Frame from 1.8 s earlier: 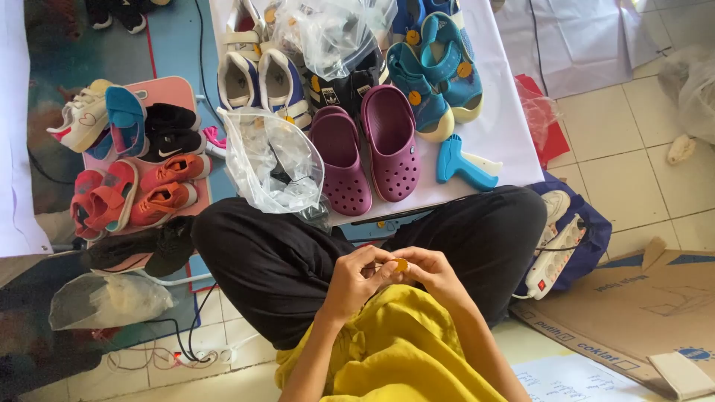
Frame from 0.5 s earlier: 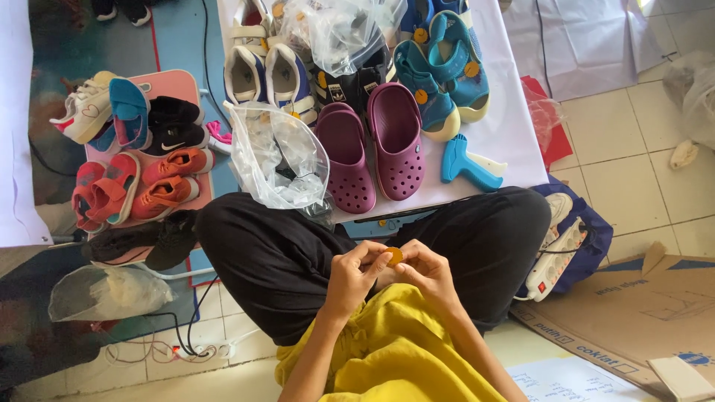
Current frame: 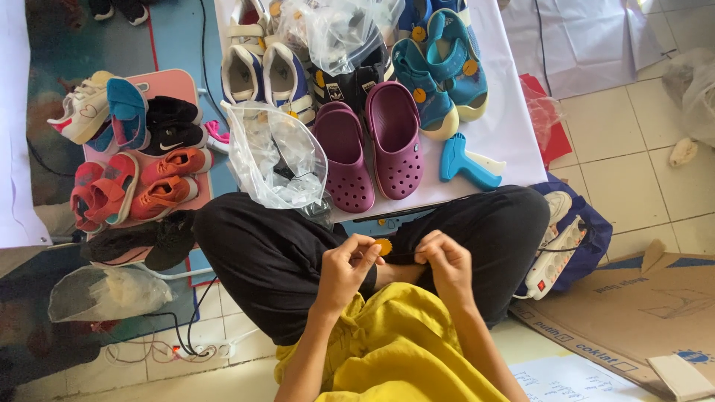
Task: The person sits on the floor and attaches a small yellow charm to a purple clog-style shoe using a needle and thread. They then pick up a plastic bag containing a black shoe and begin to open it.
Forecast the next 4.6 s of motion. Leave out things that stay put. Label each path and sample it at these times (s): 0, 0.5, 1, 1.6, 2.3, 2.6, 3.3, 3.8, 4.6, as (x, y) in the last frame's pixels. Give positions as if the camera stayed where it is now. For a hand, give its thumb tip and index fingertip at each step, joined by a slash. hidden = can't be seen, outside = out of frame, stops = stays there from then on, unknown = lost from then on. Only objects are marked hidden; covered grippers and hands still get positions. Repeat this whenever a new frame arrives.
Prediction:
small round yellow charm: (382, 247) (376, 246) (374, 246) (369, 237) (369, 239) (375, 243) (389, 252) (399, 254) (398, 258)
left hand: (381, 246)/(380, 250) (373, 245)/(372, 249) (370, 245)/(369, 251) (364, 240)/(368, 240) (365, 242)/(369, 243) (374, 247)/(375, 248) (385, 252)/(387, 249) (395, 254)/(398, 254) (397, 255)/(399, 255)
right hand: (425, 244)/(421, 255) (485, 247)/(476, 255) (489, 250)/(480, 253) (434, 250)/(430, 243) (434, 253)/(424, 249) (431, 254)/(421, 251) (415, 258)/(407, 265) (403, 262)/(399, 269) (403, 266)/(405, 274)

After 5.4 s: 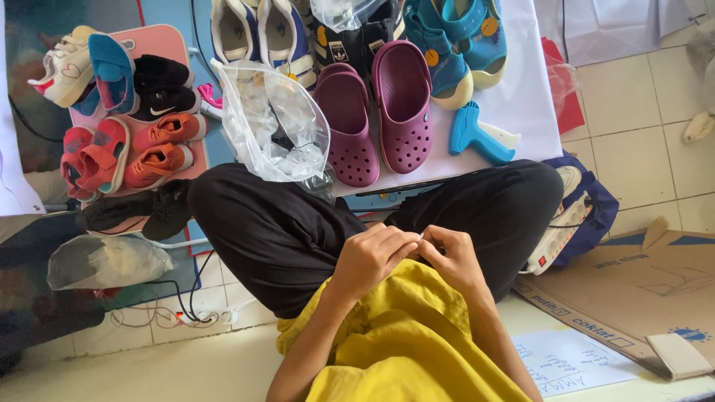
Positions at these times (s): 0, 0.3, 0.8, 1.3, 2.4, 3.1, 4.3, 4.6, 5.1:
left hand: (417, 240)/(415, 238) (412, 236)/(410, 235) (409, 241)/(413, 239) (406, 241)/(406, 239) (403, 234)/(405, 223) (404, 236)/(406, 217) (402, 236)/(409, 227) stops
right hand: (417, 244)/(422, 255) (417, 241)/(421, 254) (419, 242)/(418, 256) (413, 244)/(415, 237) (415, 235)/(415, 227) (409, 231)/(412, 227) stops

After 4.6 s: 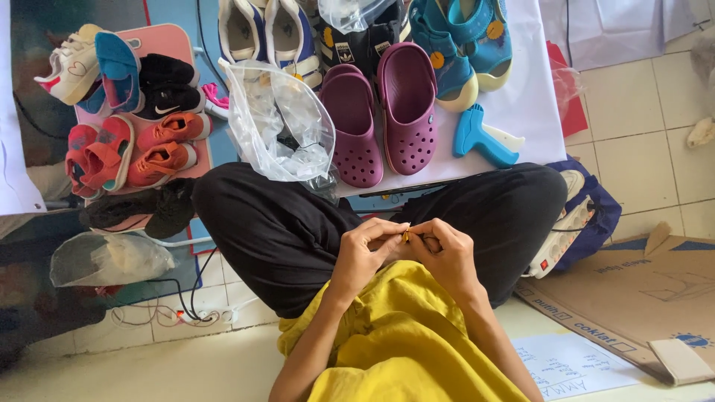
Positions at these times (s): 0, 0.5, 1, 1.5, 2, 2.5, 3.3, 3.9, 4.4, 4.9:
small round yellow charm: (407, 237) (404, 237) (404, 237) (407, 240) (403, 243) (403, 245) (405, 253) (405, 251) (388, 240) (390, 242)
left hand: (403, 237)/(409, 228) (402, 239)/(410, 229) (402, 239)/(409, 231) (402, 238)/(411, 231) (404, 243)/(403, 239) (401, 241)/(398, 241) (405, 250)/(405, 250) (401, 243)/(407, 242) (394, 247)/(395, 234) (394, 248)/(394, 237)
right hand: (412, 234)/(412, 230) (409, 235)/(410, 230) (408, 235)/(409, 230) (411, 240)/(414, 235) (407, 244)/(409, 239) (418, 237)/(411, 234) (414, 248)/(410, 248) (413, 254)/(413, 247) (398, 243)/(399, 241) (399, 247)/(400, 243)

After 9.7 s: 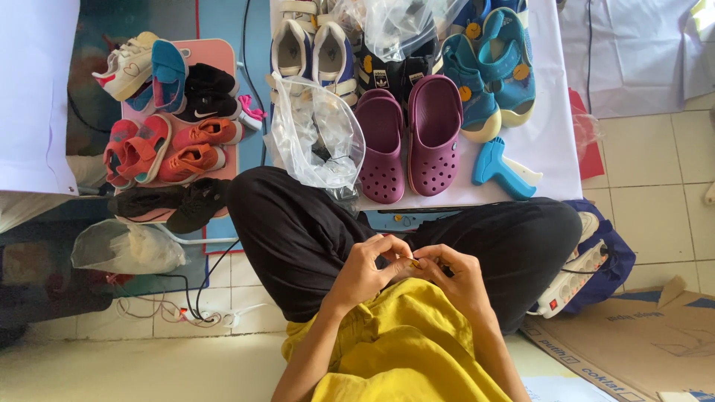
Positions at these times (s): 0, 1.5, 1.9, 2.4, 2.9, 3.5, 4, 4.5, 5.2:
thin black thread: hidden hidden hidden hidden hidden (432, 266) (433, 271) (423, 263) (418, 259)
left hand: (411, 261)/(408, 259) (422, 274)/(414, 258) (421, 274)/(414, 261) (420, 275)/(412, 265) (420, 275)/(411, 264) (421, 271)/(422, 259) (422, 273)/(426, 264) (414, 264)/(414, 252) (417, 260)/(412, 259)
right hand: (421, 262)/(416, 257) (422, 271)/(418, 267) (421, 272)/(418, 267) (423, 268)/(418, 266) (426, 263)/(420, 262) (435, 256)/(428, 253) (444, 250)/(437, 248) (434, 259)/(427, 251) (420, 267)/(419, 263)

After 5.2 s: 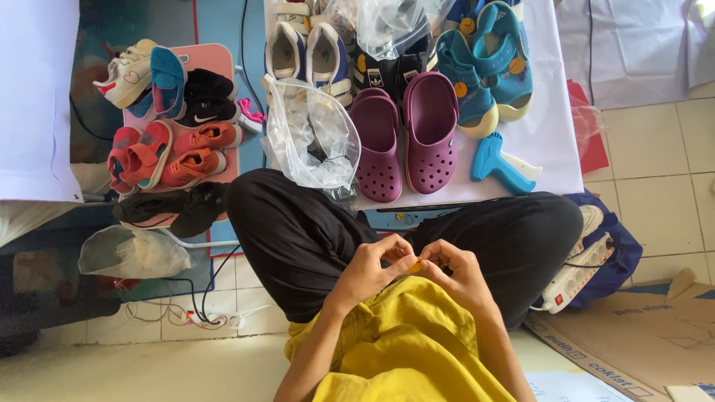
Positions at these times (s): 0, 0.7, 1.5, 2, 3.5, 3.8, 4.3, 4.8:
small round yellow charm: (413, 267) (420, 261) (413, 275) (416, 266) (426, 255) (419, 255) (410, 252) (429, 249)
thin black thread: (417, 257) (411, 253) (402, 259) (393, 250) (380, 241) (371, 240) (364, 237) (382, 238)
left hand: (416, 259)/(411, 258) (403, 243)/(412, 261) (390, 234)/(392, 255) (371, 224)/(375, 243) (336, 215)/(344, 239) (325, 215)/(331, 243) (315, 215)/(322, 233) (334, 217)/(340, 238)
right hand: (419, 265)/(418, 261) (426, 258)/(424, 257) (417, 274)/(417, 267) (419, 265)/(419, 260) (430, 254)/(431, 247) (423, 253)/(424, 248) (415, 253)/(415, 246) (431, 250)/(432, 245)

